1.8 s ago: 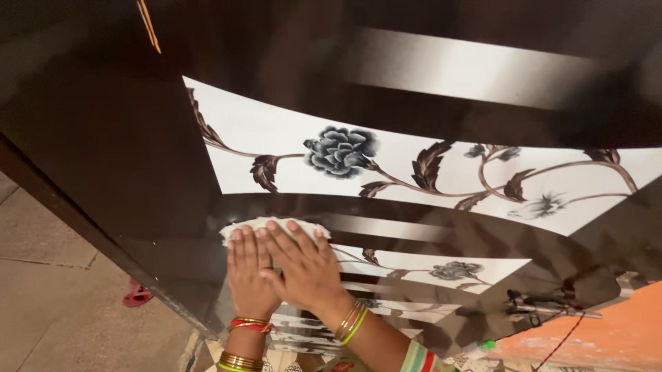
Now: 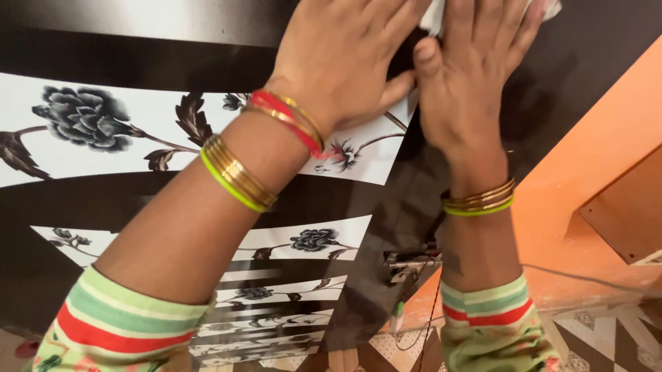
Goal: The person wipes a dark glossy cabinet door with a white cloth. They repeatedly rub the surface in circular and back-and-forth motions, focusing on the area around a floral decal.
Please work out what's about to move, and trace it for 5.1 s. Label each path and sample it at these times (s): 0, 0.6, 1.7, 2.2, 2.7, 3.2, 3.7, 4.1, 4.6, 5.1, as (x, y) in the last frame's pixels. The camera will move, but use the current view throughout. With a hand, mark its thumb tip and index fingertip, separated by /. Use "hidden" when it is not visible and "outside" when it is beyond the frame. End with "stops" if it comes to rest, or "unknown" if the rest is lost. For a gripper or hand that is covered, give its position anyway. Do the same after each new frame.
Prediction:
white cloth: (486, 10) (382, 172) (378, 12) (295, 153) (294, 241) (324, 12) (223, 94) (237, 245) (174, 16) (109, 75)
left hand: (413, 74)/outside (365, 212)/(377, 167) (332, 75)/outside (284, 198)/(281, 146) (274, 275)/(282, 235) (303, 109)/(305, 2) (213, 167)/(202, 93) (219, 284)/(225, 240) (178, 123)/(146, 21) (115, 165)/(73, 77)
right hand: (418, 41)/outside (360, 206)/(385, 168) (318, 61)/outside (280, 198)/(294, 148) (285, 270)/(299, 238) (305, 96)/(345, 19) (212, 162)/(230, 91) (234, 273)/(241, 239) (177, 104)/(206, 25) (117, 147)/(139, 73)

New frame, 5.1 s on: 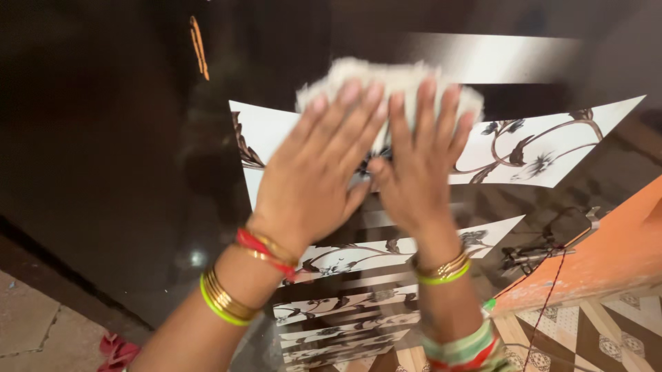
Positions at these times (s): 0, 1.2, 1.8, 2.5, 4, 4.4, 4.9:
white cloth: (388, 98) (423, 52) (651, 121) (530, 211) (513, 198) (520, 235) (557, 109)
left hand: (369, 174)/(378, 101) (442, 124)/(394, 65) (607, 162)/(644, 119) (509, 238)/(534, 204) (490, 234)/(514, 200) (497, 265)/(522, 235) (519, 168)/(541, 120)
right hand: (371, 158)/(396, 96) (412, 131)/(419, 46) (617, 158)/(651, 116) (511, 234)/(543, 202) (500, 227)/(534, 193) (507, 256)/(530, 230) (508, 159)/(570, 102)

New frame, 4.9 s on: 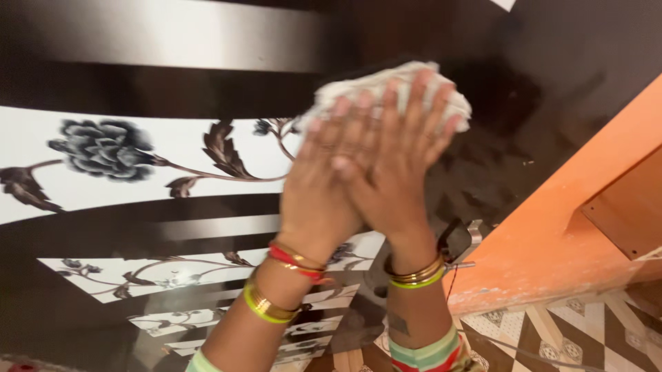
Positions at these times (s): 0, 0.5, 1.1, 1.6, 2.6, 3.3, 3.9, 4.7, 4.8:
white cloth: (385, 101) (232, 222) (417, 197) (382, 233) (301, 250) (369, 255) (150, 243) (415, 206) (439, 188)
left hand: (367, 168)/(369, 115) (271, 246)/(223, 222) (391, 236)/(410, 200) (354, 269)/(374, 237) (306, 279)/(296, 249) (344, 284)/(363, 256) (204, 268)/(158, 243) (396, 246)/(412, 208) (412, 228)/(435, 190)
right hand: (336, 161)/(393, 92) (208, 263)/(207, 214) (389, 229)/(432, 191) (355, 256)/(401, 224) (278, 282)/(294, 240) (343, 277)/(379, 251) (138, 290)/(121, 247) (386, 236)/(426, 197) (405, 219)/(451, 181)

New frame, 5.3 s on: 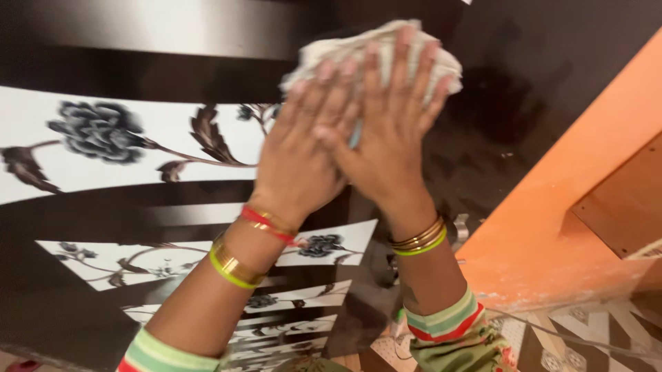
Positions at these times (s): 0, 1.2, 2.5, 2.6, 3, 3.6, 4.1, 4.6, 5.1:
white cloth: (372, 64) (334, 31) (276, 216) (264, 226) (157, 200) (91, 85) (156, 54) (206, 199) (269, 200)
left hand: (348, 140)/(354, 85) (334, 125)/(316, 38) (256, 249)/(254, 216) (249, 257)/(243, 225) (164, 246)/(140, 212) (176, 200)/(146, 101) (204, 181)/(193, 69) (234, 255)/(219, 199) (295, 244)/(276, 192)
right hand: (314, 129)/(370, 50) (297, 78)/(329, 3) (255, 252)/(269, 208) (246, 258)/(256, 216) (140, 249)/(133, 196) (101, 129)/(59, 75) (161, 101)/(170, 33) (198, 231)/(200, 189) (261, 229)/(262, 189)

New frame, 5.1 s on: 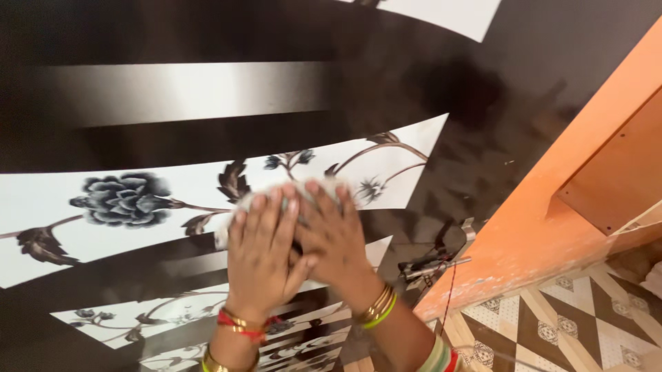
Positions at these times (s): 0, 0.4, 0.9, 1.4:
white cloth: (284, 207) (399, 60) (371, 233) (391, 196)
left hand: (316, 250)/(291, 198) (444, 138)/(433, 53) (383, 284)/(387, 232) (408, 254)/(414, 196)
right hand: (277, 237)/(276, 196) (375, 109)/(412, 49) (348, 253)/(373, 223) (368, 219)/(383, 188)

